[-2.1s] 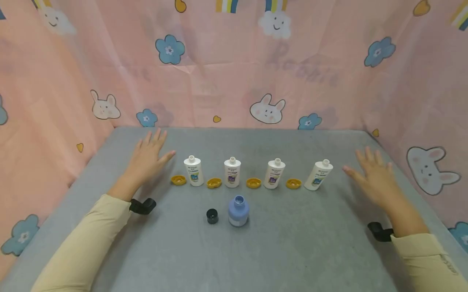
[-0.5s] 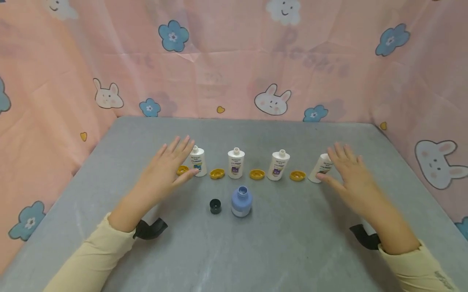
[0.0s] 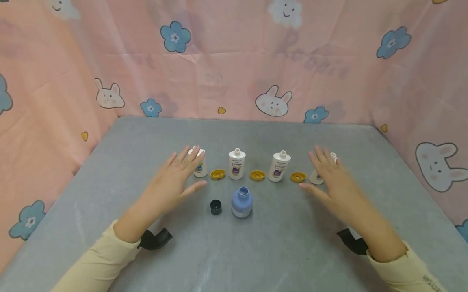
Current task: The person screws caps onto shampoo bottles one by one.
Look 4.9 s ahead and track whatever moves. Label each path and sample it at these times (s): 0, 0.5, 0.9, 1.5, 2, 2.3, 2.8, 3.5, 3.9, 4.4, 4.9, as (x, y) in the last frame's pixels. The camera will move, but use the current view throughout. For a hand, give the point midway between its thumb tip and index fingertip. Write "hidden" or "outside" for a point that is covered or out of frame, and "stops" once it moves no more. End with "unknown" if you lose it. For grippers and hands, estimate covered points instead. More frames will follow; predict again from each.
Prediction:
blue bottle: (242, 203) (242, 203) (242, 203) (242, 203) (242, 203) (242, 202) (243, 202) (242, 202) (246, 198) (258, 193) (261, 189)
black bottle cap: (216, 207) (216, 207) (216, 207) (216, 207) (216, 207) (216, 205) (217, 205) (216, 198) (218, 183) (229, 175) (232, 177)
left hand: (213, 168) (227, 184) (233, 191) (234, 196) (231, 199) (230, 203) (230, 207) (228, 202) (229, 185) (241, 177) (242, 180)
right hand: (310, 168) (287, 181) (273, 187) (261, 195) (254, 198) (251, 199) (249, 199) (248, 202) (253, 198) (264, 193) (266, 188)

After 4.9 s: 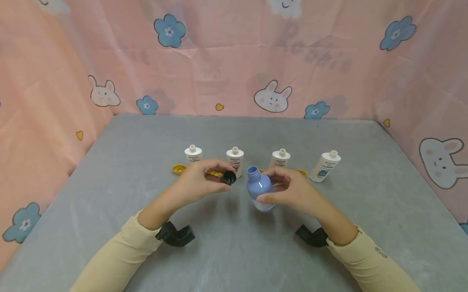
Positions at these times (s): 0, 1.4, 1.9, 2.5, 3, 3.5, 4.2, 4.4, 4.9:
black bottle cap: (229, 178) (230, 174) (231, 175) (236, 178) (238, 181) stops

